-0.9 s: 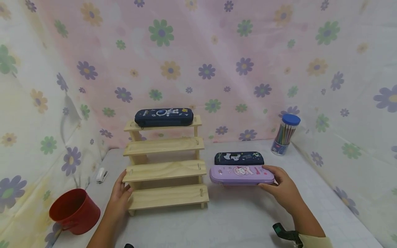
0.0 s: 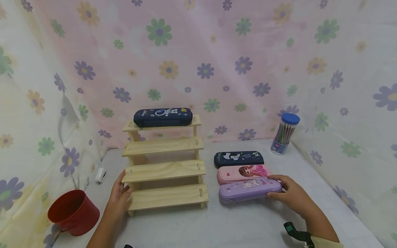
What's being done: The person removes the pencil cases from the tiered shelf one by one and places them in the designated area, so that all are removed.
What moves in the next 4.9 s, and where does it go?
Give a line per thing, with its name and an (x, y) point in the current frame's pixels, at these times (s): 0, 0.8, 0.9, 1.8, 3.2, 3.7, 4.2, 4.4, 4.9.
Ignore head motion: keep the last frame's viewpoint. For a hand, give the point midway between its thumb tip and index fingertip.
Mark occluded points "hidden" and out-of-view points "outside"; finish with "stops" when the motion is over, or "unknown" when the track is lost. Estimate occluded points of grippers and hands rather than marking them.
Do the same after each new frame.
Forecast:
purple pencil case: (250, 189) (249, 189) (249, 189) (247, 187) (233, 190) stops
right hand: (271, 186) (269, 186) (269, 186) (268, 186) (235, 148) (212, 143) (195, 121) (188, 115) (181, 112)

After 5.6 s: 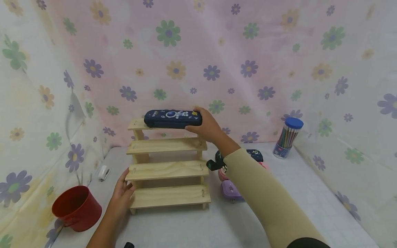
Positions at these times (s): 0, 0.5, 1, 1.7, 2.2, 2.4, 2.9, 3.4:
navy astronaut pencil case: (173, 118) (184, 123) (201, 137) (229, 155) (247, 171) (251, 184) (257, 201) (259, 206)
right hand: (193, 117) (204, 123) (222, 138) (251, 156) (268, 173) (272, 181) (278, 197) (281, 205)

